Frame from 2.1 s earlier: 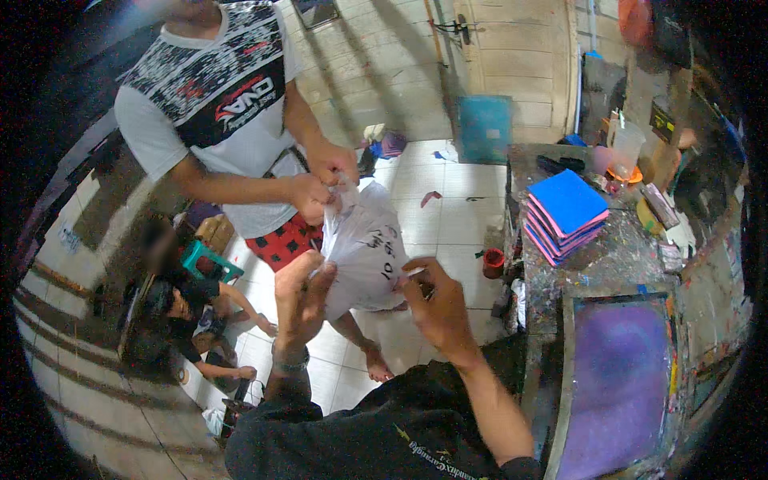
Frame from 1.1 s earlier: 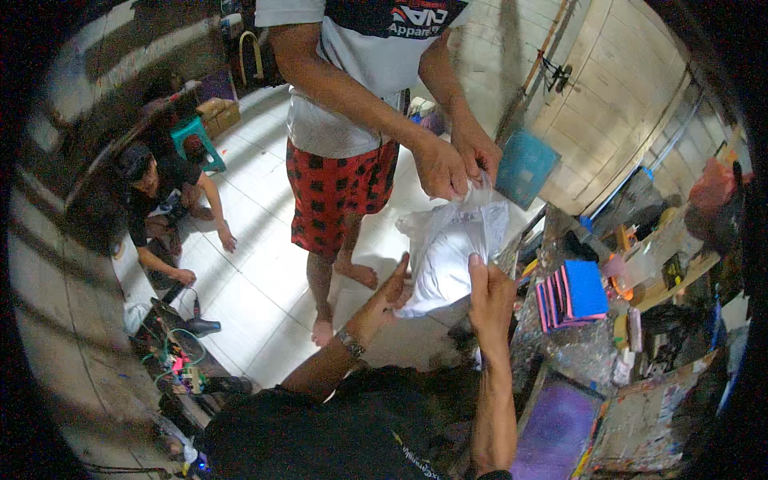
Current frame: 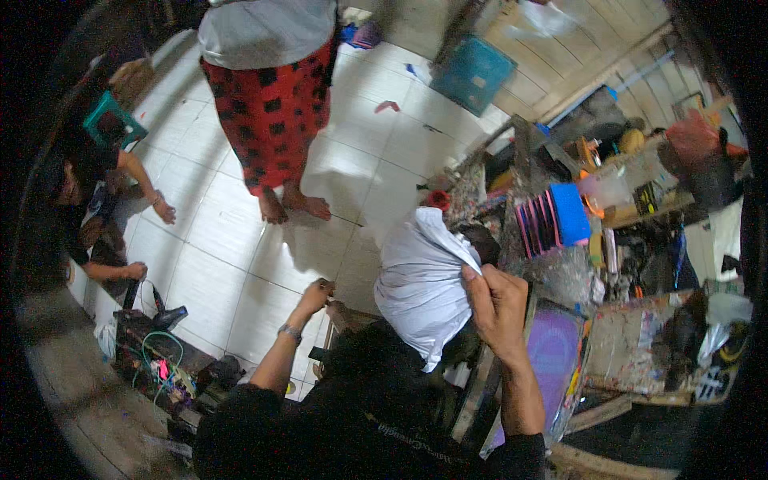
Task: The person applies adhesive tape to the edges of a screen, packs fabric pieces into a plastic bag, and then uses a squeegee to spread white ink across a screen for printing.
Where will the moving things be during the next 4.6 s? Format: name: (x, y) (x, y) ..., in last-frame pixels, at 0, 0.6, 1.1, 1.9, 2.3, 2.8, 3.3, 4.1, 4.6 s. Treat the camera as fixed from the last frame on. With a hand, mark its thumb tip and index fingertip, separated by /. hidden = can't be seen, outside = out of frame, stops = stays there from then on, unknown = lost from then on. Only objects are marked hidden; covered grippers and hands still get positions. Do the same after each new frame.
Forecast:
white plastic ink bag with handwriting: (425, 286) (565, 361) (546, 414) (540, 404) (538, 408) (527, 408) (522, 405) (527, 397) (527, 397)
roll of clear packing tape: hidden outside outside outside outside outside outside (493, 426) (499, 410)
left hand: (333, 284)/(331, 287) (493, 397)/(524, 357) (540, 402)/(543, 388) (517, 402)/(526, 386) (521, 405)/(529, 390) (517, 398)/(525, 393) (516, 395)/(527, 389) (516, 409)/(527, 408) (531, 386)/(528, 383)
right hand: (469, 271)/(482, 292) (539, 357)/(534, 363) (544, 440)/(543, 433) (528, 412)/(533, 413) (526, 408)/(524, 411) (516, 405)/(521, 414) (510, 404)/(516, 415) (493, 436)/(504, 438) (478, 422)/(498, 419)

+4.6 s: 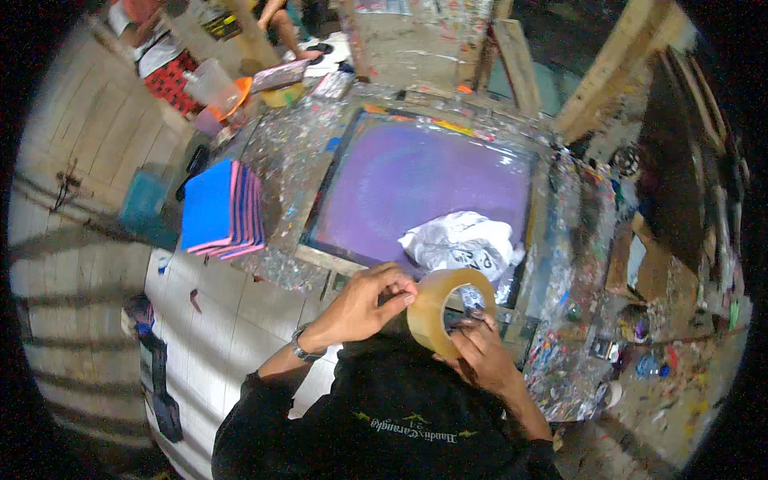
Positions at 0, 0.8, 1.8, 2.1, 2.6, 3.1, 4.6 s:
white plastic ink bag with handwriting: (463, 245) (463, 245) (463, 245) (463, 238) (481, 231) (465, 240) (475, 242)
roll of clear packing tape: (451, 312) (487, 408) (556, 371) stops
strip of clear tape: hidden (378, 417) (368, 429) (382, 429) (442, 376) (466, 260) hidden
left hand: (409, 297)/(408, 293) (313, 395)/(296, 388) (330, 424)/(303, 405) (325, 410)/(307, 405) (396, 357)/(383, 344) (441, 265)/(434, 266) (464, 261)/(459, 200)
right hand: (443, 359)/(451, 334) (466, 444)/(495, 411) (482, 318)/(484, 299) (479, 244)/(469, 230) (498, 416)/(504, 392) (493, 250)/(499, 251) (485, 235)/(508, 225)

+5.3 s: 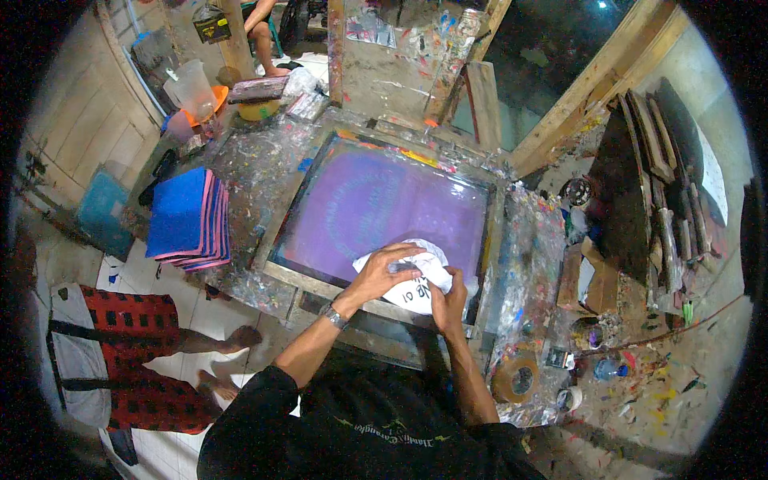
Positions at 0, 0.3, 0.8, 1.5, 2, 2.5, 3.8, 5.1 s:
white plastic ink bag with handwriting: (412, 275) (413, 274) (409, 271) (487, 234) (468, 217) (477, 223) (482, 259) (559, 216)
left hand: (417, 276)/(420, 250) (421, 267)/(422, 259) (421, 264)/(420, 259) (493, 243)/(499, 241) (474, 216)/(482, 222) (473, 211)/(485, 225) (480, 236)/(489, 249) (345, 260)/(331, 242)
right hand: (429, 280)/(440, 269) (428, 273)/(445, 262) (426, 269)/(438, 261) (452, 189)/(461, 188) (435, 201)/(449, 204) (453, 203)/(460, 201) (472, 231)/(474, 236) (583, 209)/(586, 224)

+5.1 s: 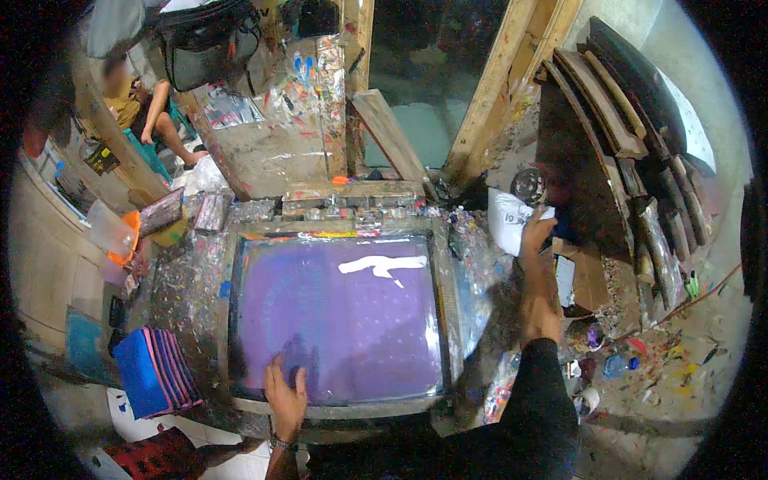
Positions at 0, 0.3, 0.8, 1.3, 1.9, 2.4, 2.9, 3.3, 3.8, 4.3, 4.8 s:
paint-stained squeegee: (161, 211) (161, 211) (161, 211) (166, 214) (151, 208) (311, 349) (317, 353) (323, 356) (459, 356) (444, 360) (452, 358)
red, green and blue rag: hidden hidden hidden hidden hidden hidden hidden hidden (486, 411) (450, 344) (460, 320)
left hand: (298, 371)/(279, 358) (299, 369)/(280, 355) (286, 342)/(277, 339) (177, 206)/(182, 208) (170, 244)/(169, 229) (295, 379)/(289, 355) (309, 382)/(303, 352) (311, 387)/(306, 354) (425, 372)/(425, 353) (432, 357)/(427, 347) (436, 356)/(425, 344)
right hand: (538, 203)/(547, 214) (535, 222)/(541, 223) (506, 244)/(510, 240) (442, 324)/(451, 314) (429, 329)/(443, 318) (439, 442)/(442, 443) (450, 424)/(453, 426) (451, 434)/(457, 432) (505, 407)/(510, 395) (460, 337)/(467, 311) (461, 329)/(470, 314)

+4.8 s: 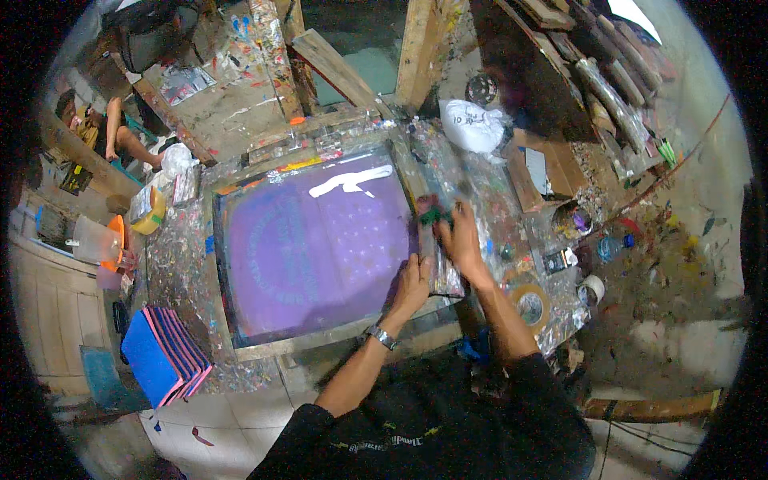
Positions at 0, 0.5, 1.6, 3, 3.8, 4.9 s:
paint-stained squeegee: (439, 258) (441, 256) (361, 263) (318, 258) (315, 168) (366, 304)
red, green and blue rag: (437, 216) (477, 270) (433, 371) (472, 348) stops
left hand: (424, 261)/(412, 254) (417, 258)/(412, 257) (322, 275)/(320, 270) (385, 332)/(360, 310) (340, 344)/(325, 331) (343, 341)/(326, 325)
right hand: (442, 229)/(447, 213) (476, 272)/(475, 264) (441, 348)/(430, 353) (371, 225)/(362, 199) (330, 171)/(333, 150) (387, 293)/(388, 281)

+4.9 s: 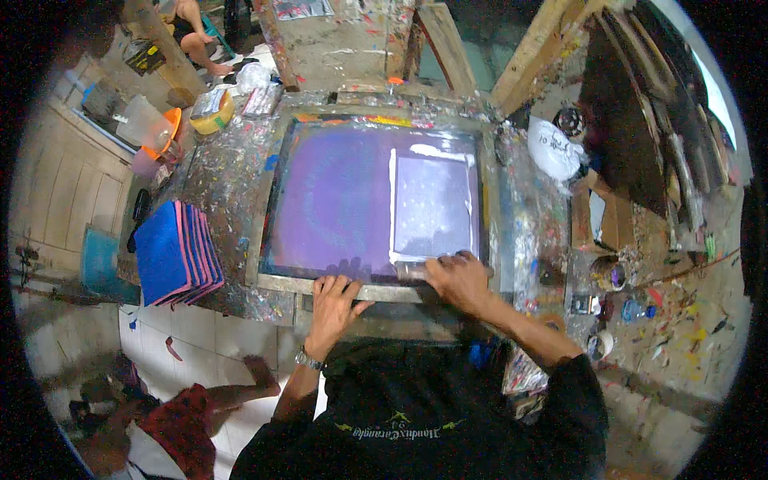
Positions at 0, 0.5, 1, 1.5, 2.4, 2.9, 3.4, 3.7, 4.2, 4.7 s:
paint-stained squeegee: (426, 271) (422, 143) (430, 258) (430, 256) (415, 145) (424, 161) (441, 273) (425, 164) (427, 250) (436, 141)
right hand: (432, 272)/(437, 262) (419, 152)/(429, 137) (423, 262)/(433, 253) (427, 268)/(438, 253) (409, 156)/(410, 142) (426, 172)/(433, 157) (436, 270)/(437, 255) (424, 176)/(435, 162) (438, 257)/(441, 242) (428, 151)/(432, 139)

